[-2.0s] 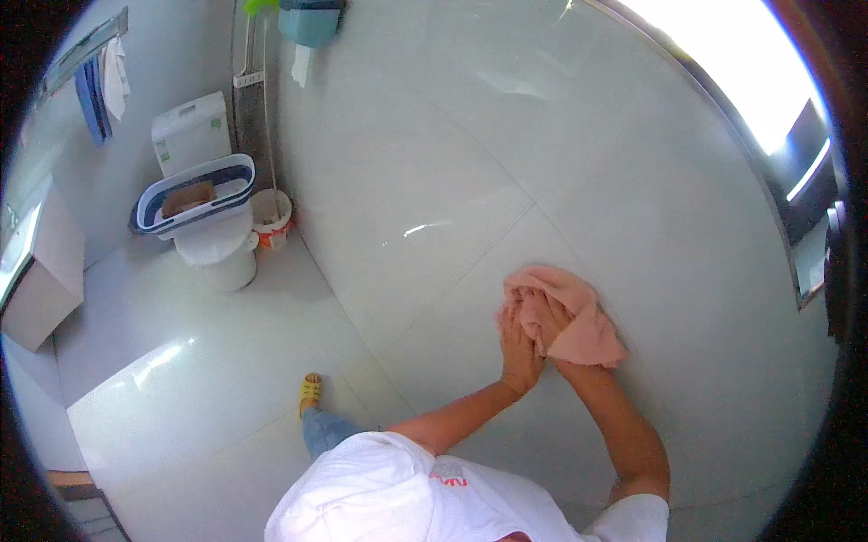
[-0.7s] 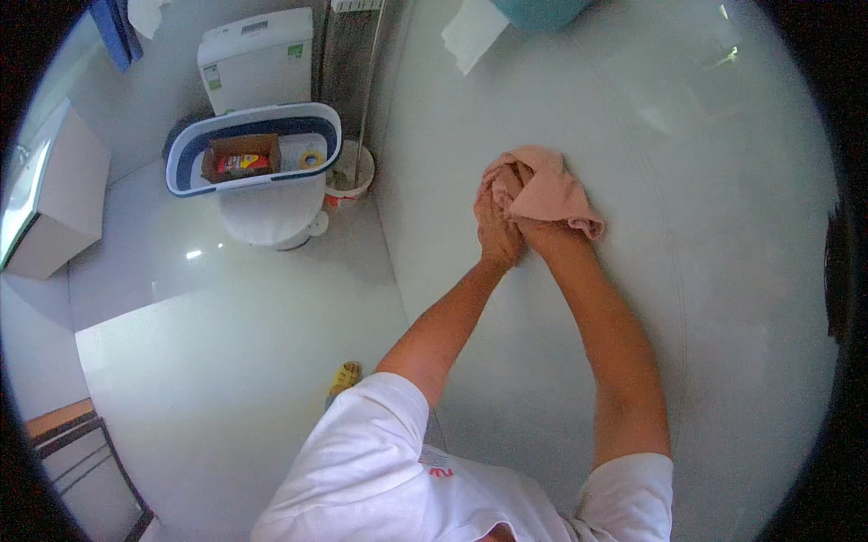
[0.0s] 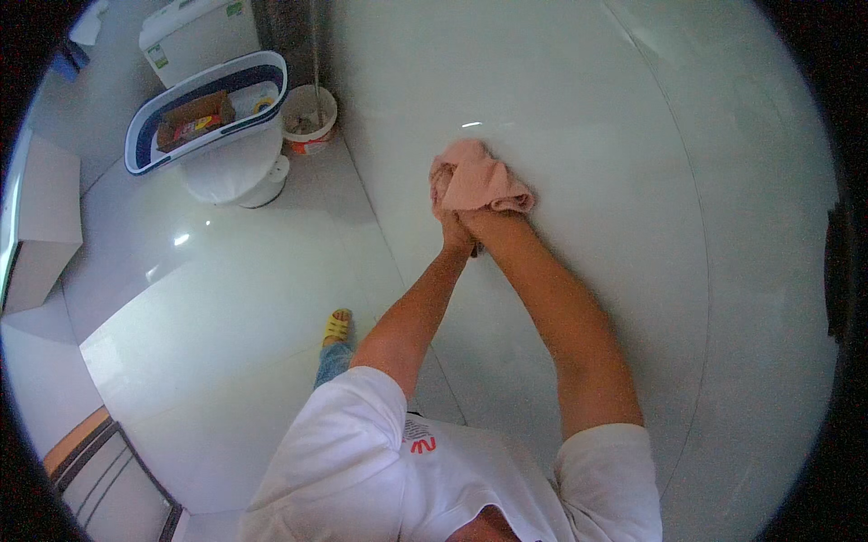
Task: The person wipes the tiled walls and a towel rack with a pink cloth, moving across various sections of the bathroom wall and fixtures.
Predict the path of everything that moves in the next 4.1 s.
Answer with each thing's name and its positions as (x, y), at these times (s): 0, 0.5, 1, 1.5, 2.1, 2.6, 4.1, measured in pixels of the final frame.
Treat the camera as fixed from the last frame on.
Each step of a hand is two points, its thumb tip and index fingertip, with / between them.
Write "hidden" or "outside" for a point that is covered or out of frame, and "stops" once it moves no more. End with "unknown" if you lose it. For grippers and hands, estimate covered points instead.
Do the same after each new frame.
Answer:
pink cloth: (477, 179) (512, 298) (544, 384) (585, 423) hidden hidden hidden
left hand: (464, 192)/(459, 180) (509, 290)/(506, 279) (539, 374)/(541, 361) (569, 386)/(579, 372) unknown
right hand: (453, 185)/(450, 178) (490, 301)/(490, 288) (530, 390)/(528, 379) (554, 479)/(557, 457) unknown

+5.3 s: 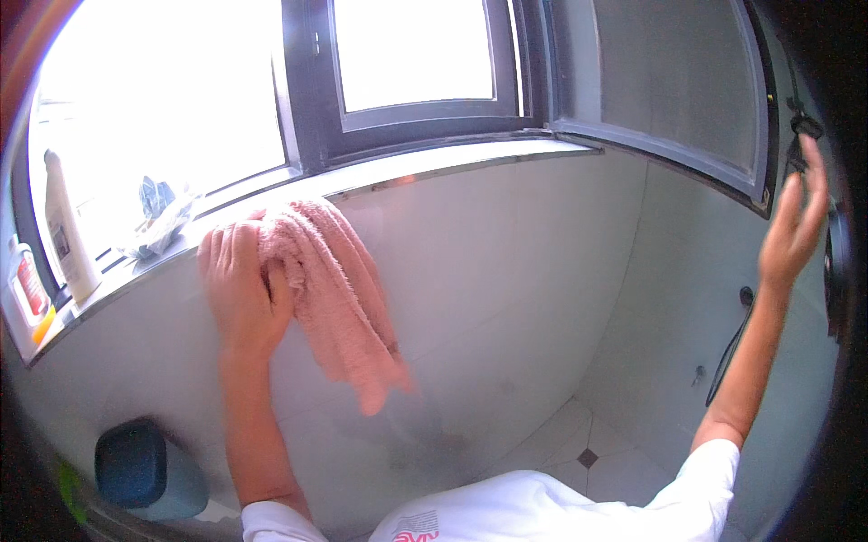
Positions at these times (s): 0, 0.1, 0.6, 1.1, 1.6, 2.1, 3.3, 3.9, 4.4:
pink cloth: (330, 287) (314, 295) (316, 285) (265, 336) (235, 351) (254, 356) (303, 302) (432, 425) (442, 444)
dark-framed window screen panel: (678, 81) (564, 62) (564, 62) (564, 62) (564, 62) (564, 62) (669, 105) (524, 56) (455, 61)
glass window sash with handle: (418, 51) (418, 51) (409, 57) (408, 55) (395, 65) (407, 60) (423, 53) stops
left hand: (266, 259)/(259, 235) (259, 261)/(253, 238) (276, 256)/(255, 249) (207, 283)/(194, 299) (184, 305)/(178, 314) (150, 301)/(164, 309) (257, 271)/(234, 252) (390, 425)/(360, 401) (408, 455)/(390, 424)
right hand: (730, 183)/(748, 145) (649, 184)/(651, 135) (459, 83)/(448, 69) (457, 93)/(427, 84) (439, 101)/(414, 91) (423, 78)/(413, 75) (771, 229)/(755, 196) (524, 191)/(518, 130) (365, 172)/(373, 133)

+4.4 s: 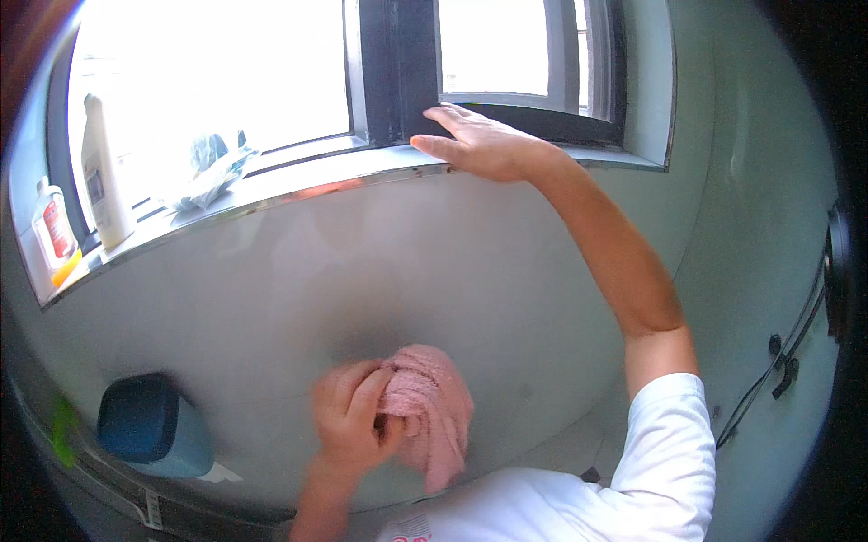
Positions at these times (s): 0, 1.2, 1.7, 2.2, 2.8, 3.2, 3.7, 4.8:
pink cloth: (427, 404) (683, 147) (621, 180) (613, 180) (500, 174) (396, 193) (171, 297) (162, 281)
left hand: (396, 406)/(386, 371) (436, 170)/(410, 147) (414, 177)/(389, 166) (336, 174)/(312, 138) (242, 162)/(234, 165) (245, 137)/(225, 128) (211, 357)/(164, 330) (129, 302)/(111, 290)
right hand: (412, 148)/(433, 115) (685, 119)/(697, 102) (589, 142)/(592, 134) (566, 143)/(557, 125) (419, 154)/(417, 119) (301, 184)/(293, 166) (200, 338)/(158, 329) (145, 318)/(121, 291)

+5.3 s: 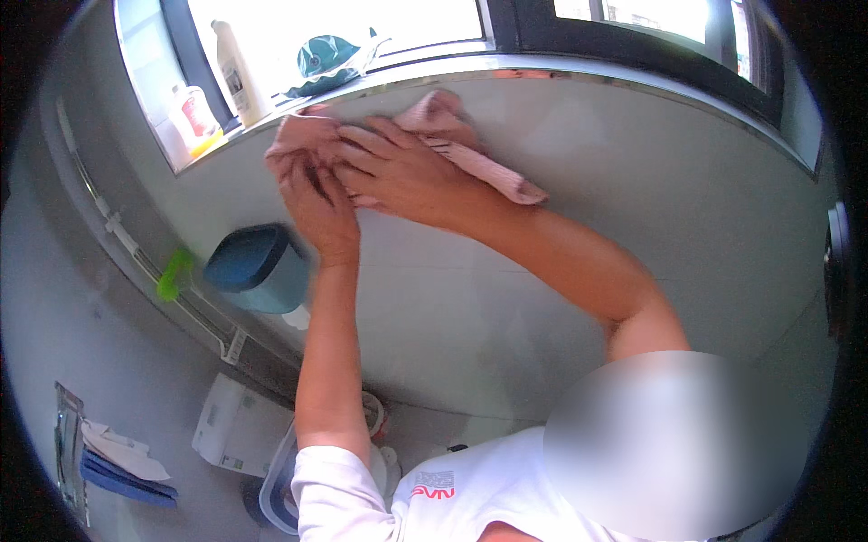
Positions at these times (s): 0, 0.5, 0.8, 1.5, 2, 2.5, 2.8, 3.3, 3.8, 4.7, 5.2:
pink cloth: (400, 142) (568, 167) (603, 167) (591, 174) (567, 251) (555, 297) (549, 334) (530, 314) (430, 170) (429, 276) (451, 332)
left hand: (325, 167)/(305, 153) (538, 166)/(520, 138) (557, 138)/(553, 112) (579, 183)/(553, 123) (549, 271)/(545, 248) (534, 316)/(533, 299) (530, 352)/(532, 340) (512, 334)/(513, 321) (416, 176)/(388, 129) (411, 294)/(409, 271) (433, 347)/(432, 332)
right hand: (365, 193)/(336, 168) (590, 214)/(574, 187) (642, 195)/(628, 178) (608, 207)/(599, 163) (585, 278)/(577, 261) (571, 311)/(562, 302) (561, 349)/(548, 339) (548, 332)/(536, 322) (441, 178)/(418, 142) (442, 290)/(429, 281) (464, 348)/(449, 342)

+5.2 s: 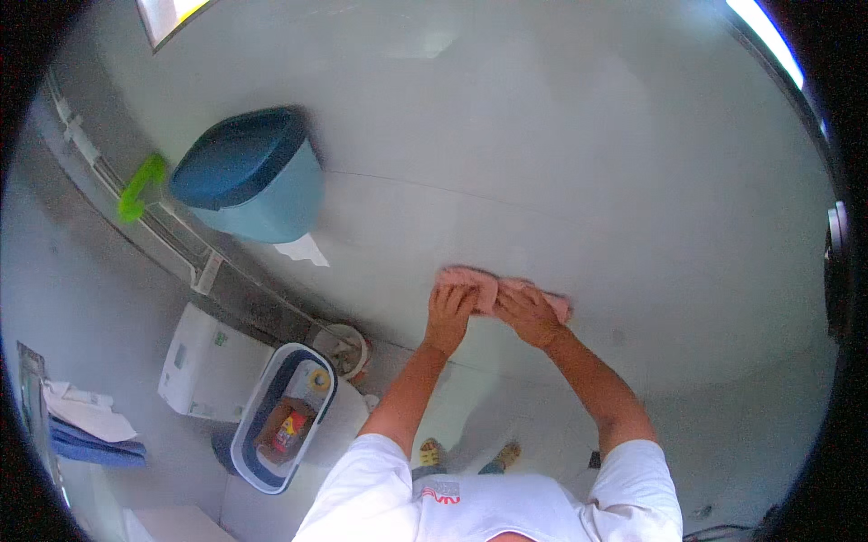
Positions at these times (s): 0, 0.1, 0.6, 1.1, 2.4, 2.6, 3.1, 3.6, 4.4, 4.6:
pink cloth: (495, 293) (500, 302) (469, 151) (424, 152) (421, 273) (447, 289) (548, 320) (653, 343) (498, 310) (444, 299)
left hand: (469, 307)/(473, 290) (471, 315)/(475, 299) (432, 177)/(430, 137) (413, 172)/(380, 135) (415, 284)/(396, 274) (452, 298)/(429, 288) (538, 329)/(528, 314) (649, 342)/(629, 333) (479, 321)/(485, 301) (432, 312)/(434, 296)
right hand: (508, 316)/(492, 305) (509, 321)/(493, 312) (510, 187)/(474, 147) (454, 172)/(416, 140) (408, 291)/(387, 280) (444, 305)/(424, 293) (550, 340)/(528, 333) (654, 364)/(636, 352) (488, 331)/(468, 325) (432, 314)/(417, 310)

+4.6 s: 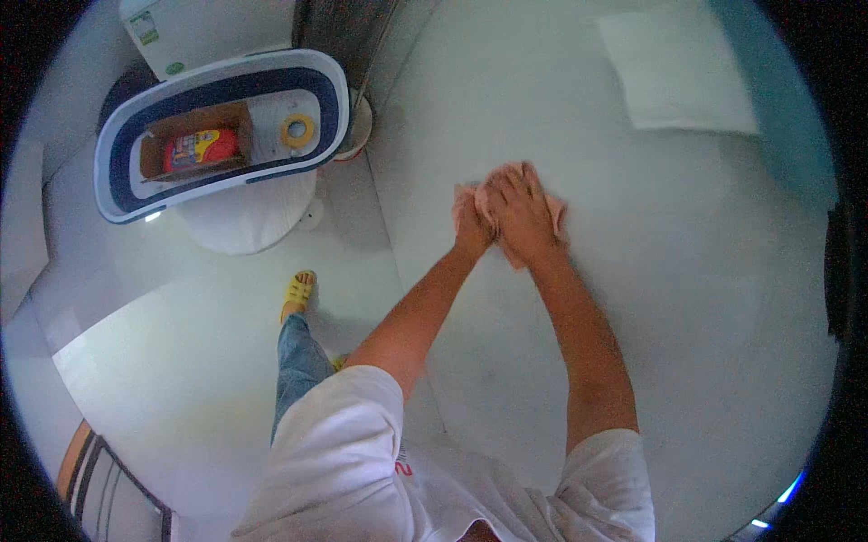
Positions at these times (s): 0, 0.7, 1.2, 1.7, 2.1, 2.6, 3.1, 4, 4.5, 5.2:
pink cloth: (513, 206) (480, 247) (520, 369) (575, 434) (664, 518) (689, 515) (701, 515) (672, 521) (663, 522) (692, 493)
left hand: (476, 195)/(491, 185) (453, 247)/(464, 236) (508, 354)/(514, 344) (560, 427)/(565, 412) (659, 504)/(680, 503) (689, 510)/(693, 513) (693, 523)/(701, 529) (664, 539)/(679, 528) (651, 533)/(661, 534) (686, 501)/(711, 494)
right hand: (498, 207)/(490, 186) (466, 249)/(462, 231) (493, 368)/(496, 351) (552, 443)/(569, 434) (651, 523)/(663, 532) (662, 519)/(677, 527) (704, 498)/(714, 503) (668, 506)/(679, 511) (638, 513)/(643, 515) (673, 486)/(683, 493)

